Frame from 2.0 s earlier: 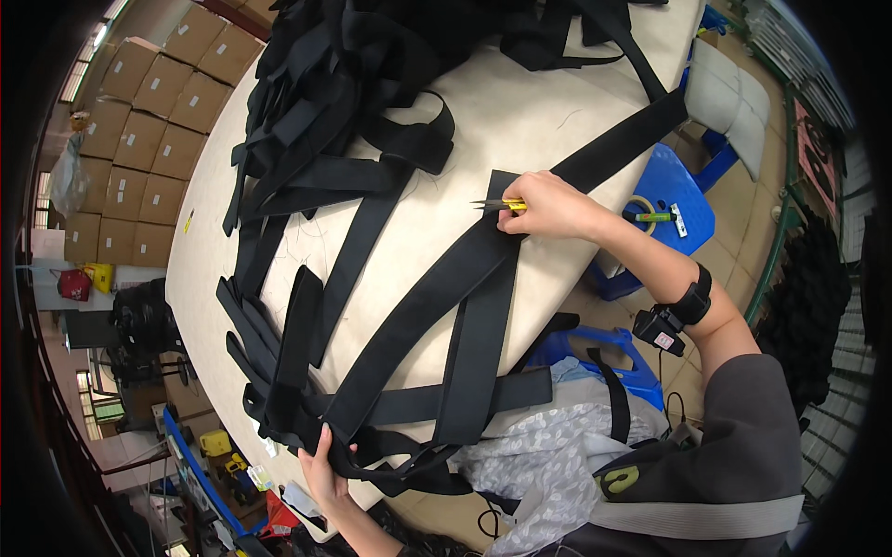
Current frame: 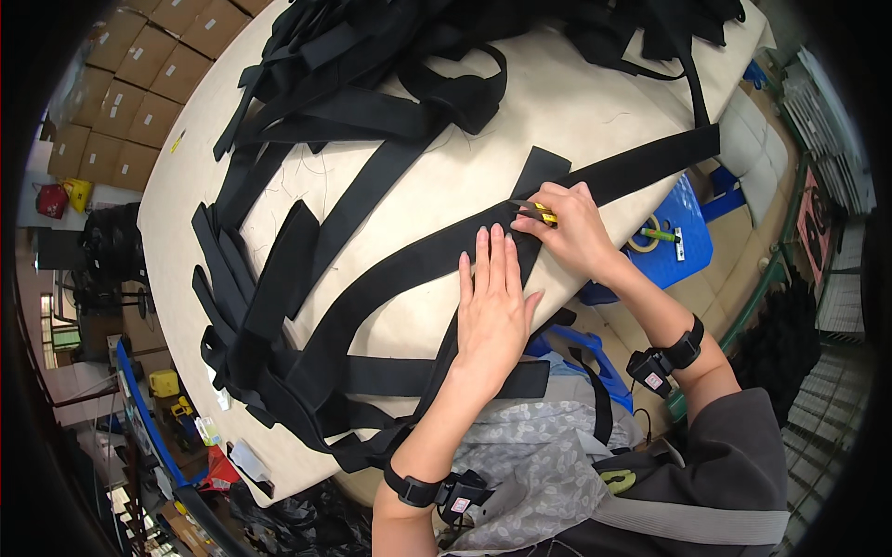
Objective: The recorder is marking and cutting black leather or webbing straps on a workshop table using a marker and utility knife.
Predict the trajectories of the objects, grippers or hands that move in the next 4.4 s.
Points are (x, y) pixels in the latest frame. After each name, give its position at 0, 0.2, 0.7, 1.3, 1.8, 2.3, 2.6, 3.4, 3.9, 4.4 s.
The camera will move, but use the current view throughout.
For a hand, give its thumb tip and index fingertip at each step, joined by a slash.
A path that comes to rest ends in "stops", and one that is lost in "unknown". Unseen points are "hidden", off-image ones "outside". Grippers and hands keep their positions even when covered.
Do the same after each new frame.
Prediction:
yellow-handled thread snips: (538, 212) (535, 196) (556, 192) (545, 212) (546, 208) (545, 210) (547, 209) (631, 166) (698, 194) hidden
long black webbing strap: (467, 240) (459, 244) hidden hidden hidden hidden hidden (455, 241) (457, 250) (478, 213)
right hand: (518, 229)/(530, 213) (523, 211)/(532, 203) (545, 195)/(556, 178) (541, 216)/(560, 211) (541, 213)/(558, 207) (541, 215)/(555, 206) (542, 215)/(553, 203) (622, 140)/(614, 146) (713, 163)/(699, 172) (770, 66)/(728, 4)

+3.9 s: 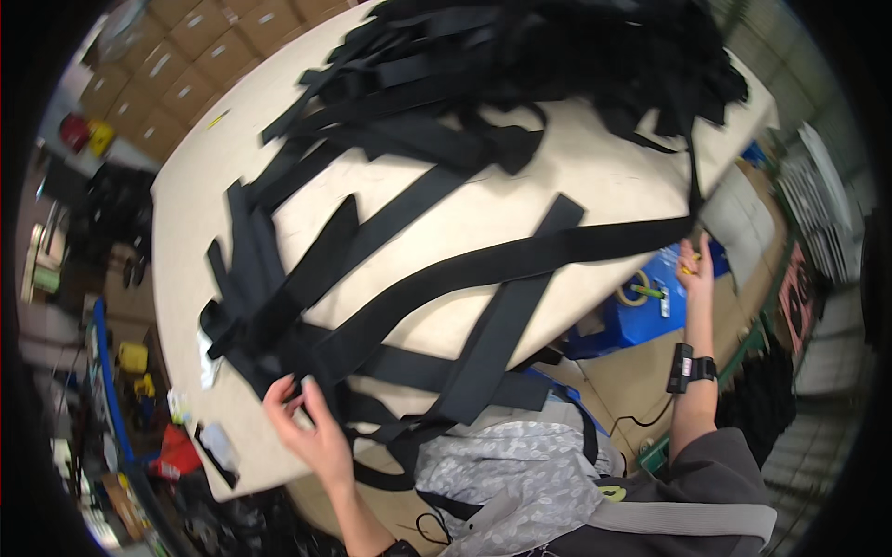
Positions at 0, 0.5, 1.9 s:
yellow-handled thread snips: (691, 260) hidden (467, 281)
long black webbing strap: (495, 263) (520, 235) (451, 292)
left hand: (310, 383)/(291, 374) (364, 346)/(369, 334) (341, 297)/(344, 306)
right hand: (708, 234)/(695, 241) (757, 143)/(735, 96) (428, 306)/(418, 279)

